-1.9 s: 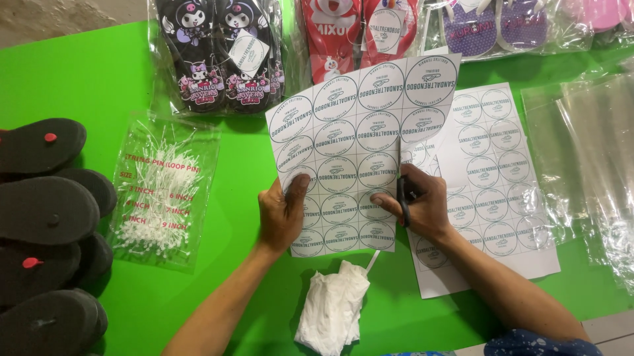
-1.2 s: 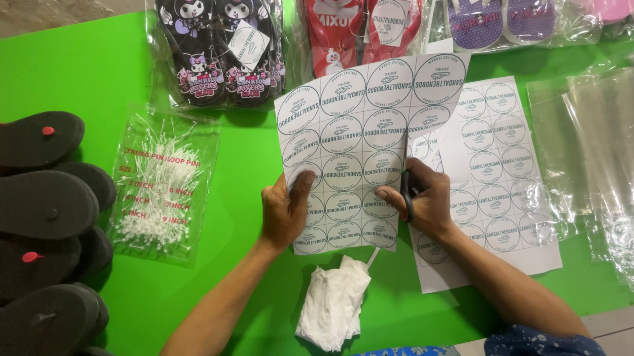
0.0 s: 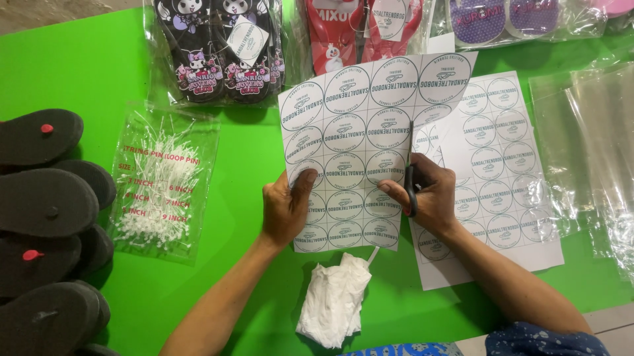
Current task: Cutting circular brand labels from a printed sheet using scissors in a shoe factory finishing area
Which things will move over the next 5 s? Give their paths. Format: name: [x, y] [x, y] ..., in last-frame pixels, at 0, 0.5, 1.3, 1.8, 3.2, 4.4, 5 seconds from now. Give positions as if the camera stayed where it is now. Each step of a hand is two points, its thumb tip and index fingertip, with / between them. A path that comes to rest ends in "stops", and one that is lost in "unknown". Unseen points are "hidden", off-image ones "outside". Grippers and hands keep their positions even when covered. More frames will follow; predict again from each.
printed sheet of circular labels: [359, 153] [364, 157] [368, 164] [366, 161] [356, 173] [358, 177] [349, 187]

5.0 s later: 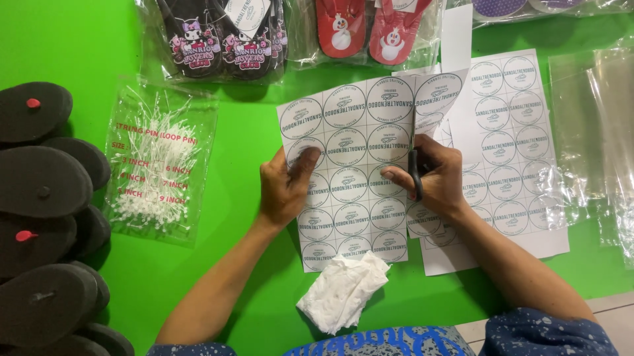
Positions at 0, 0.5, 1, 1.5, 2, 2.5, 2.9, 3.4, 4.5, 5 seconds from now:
printed sheet of circular labels: [355, 170] [355, 173] [354, 174] [357, 175] [359, 177] [359, 179] [359, 179] [359, 183] [356, 186] [349, 174]
black-handled scissors: [413, 159] [416, 159] [417, 158] [419, 158] [419, 157] [420, 156] stops
cut strip of circular labels: hidden hidden hidden hidden hidden hidden hidden hidden [438, 186] [418, 159]
right hand: [387, 170]/[405, 160] [391, 167]/[409, 157] [391, 166]/[408, 156] [394, 167]/[412, 157] [392, 167]/[412, 158] [394, 166]/[414, 157] [392, 165]/[411, 157] [394, 165]/[419, 158] [395, 159]/[417, 154] [393, 163]/[407, 141]

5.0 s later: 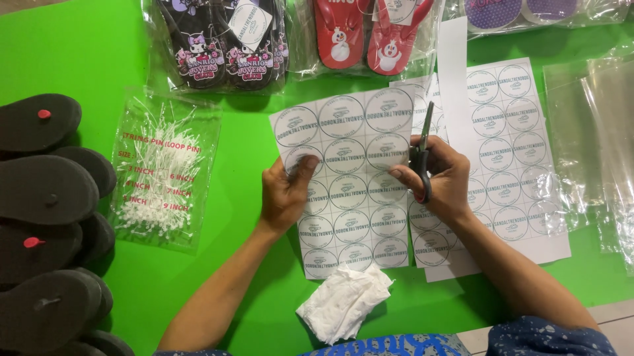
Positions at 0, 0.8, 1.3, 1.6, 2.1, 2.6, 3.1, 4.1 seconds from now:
printed sheet of circular labels: [349, 180] [369, 84] [261, 49] [302, 55] [314, 58] [319, 61] [313, 64] [314, 67]
black-handled scissors: [422, 158] [444, 144] [387, 192] [384, 195] stops
left hand: [320, 150]/[315, 170] [322, 158]/[319, 174] [269, 127]/[277, 128] [302, 142]/[301, 141] [299, 141]/[301, 145] [302, 144]/[306, 149] [299, 142]/[302, 158] [302, 140]/[303, 160]
right hand: [392, 169]/[406, 148] [406, 151]/[424, 133] [360, 210]/[365, 179] [359, 213]/[362, 182] stops

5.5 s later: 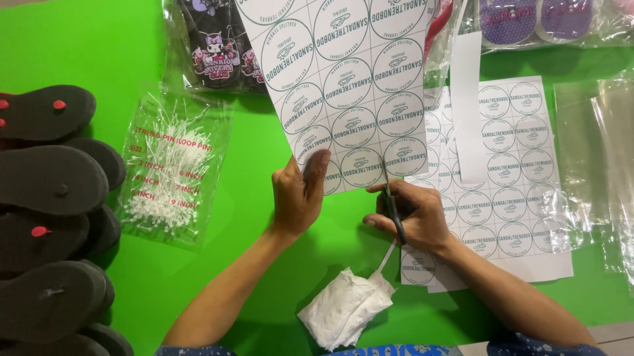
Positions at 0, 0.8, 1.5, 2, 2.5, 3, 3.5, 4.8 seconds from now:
printed sheet of circular labels: [347, 74] [349, 77] [356, 84] [357, 86] [359, 88] [362, 90] [362, 92] [375, 101]
left hand: [327, 154]/[320, 174] [327, 158]/[320, 176] [332, 162]/[322, 182] [333, 160]/[322, 180] [334, 161]/[323, 181] [337, 160]/[326, 180] [338, 161]/[326, 183] [345, 166]/[333, 188]
right hand: [364, 217]/[369, 190] [365, 214]/[378, 199] [366, 217]/[381, 201] [368, 215]/[381, 200] [367, 218]/[381, 200] [368, 216]/[380, 197] [371, 211]/[382, 193] [374, 209]/[385, 190]

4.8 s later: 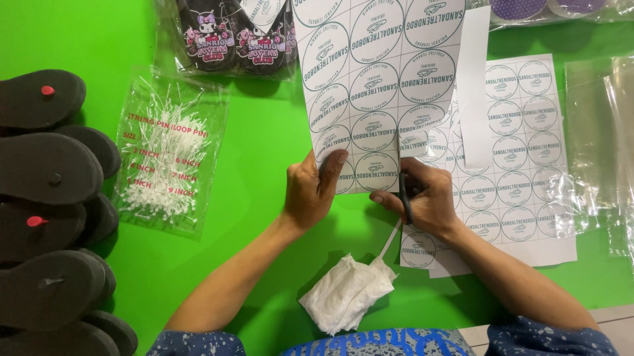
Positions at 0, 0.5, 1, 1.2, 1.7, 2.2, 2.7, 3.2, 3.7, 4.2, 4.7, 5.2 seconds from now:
printed sheet of circular labels: [376, 81] [382, 85] [380, 85] [381, 86] [395, 91] [388, 90] [396, 93] [400, 95] [373, 96] [372, 104] [372, 106] [378, 108]
black-handled scissors: [402, 183] [404, 181] [404, 181] [405, 180] [409, 178] [409, 177] [413, 176] [416, 175] [405, 179] stops
left hand: [345, 150]/[333, 173] [352, 154]/[338, 175] [348, 157]/[336, 176] [349, 158]/[337, 176] [356, 163]/[343, 178] [355, 161]/[341, 178] [357, 169]/[342, 184] [361, 167]/[345, 181] [335, 160]/[332, 159] [339, 147]/[331, 166] [340, 147]/[329, 169] [345, 152]/[333, 174]
right hand: [375, 195]/[387, 176] [373, 197]/[386, 174] [374, 196]/[389, 178] [373, 196]/[389, 177] [380, 197]/[394, 177] [385, 190]/[401, 178] [386, 190]/[402, 173] [384, 189]/[403, 172] [375, 194]/[398, 173] [373, 204]/[398, 182] [373, 200]/[396, 180] [373, 202]/[394, 178]

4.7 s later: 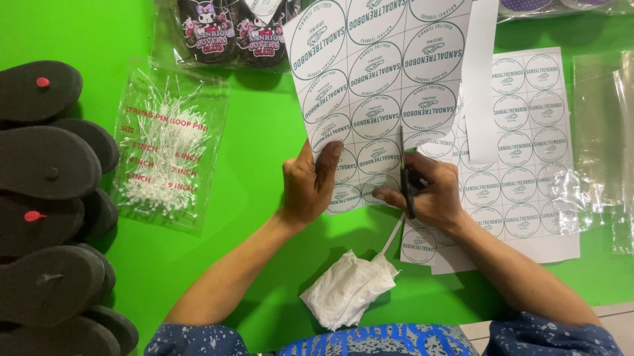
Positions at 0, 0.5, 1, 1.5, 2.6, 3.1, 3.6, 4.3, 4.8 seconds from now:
printed sheet of circular labels: [375, 99] [382, 101] [382, 101] [384, 104] [392, 107] stops
left hand: [343, 142]/[331, 164] [348, 147]/[335, 169] [344, 149]/[333, 172] [350, 150]/[338, 172] [354, 152]/[343, 169] stops

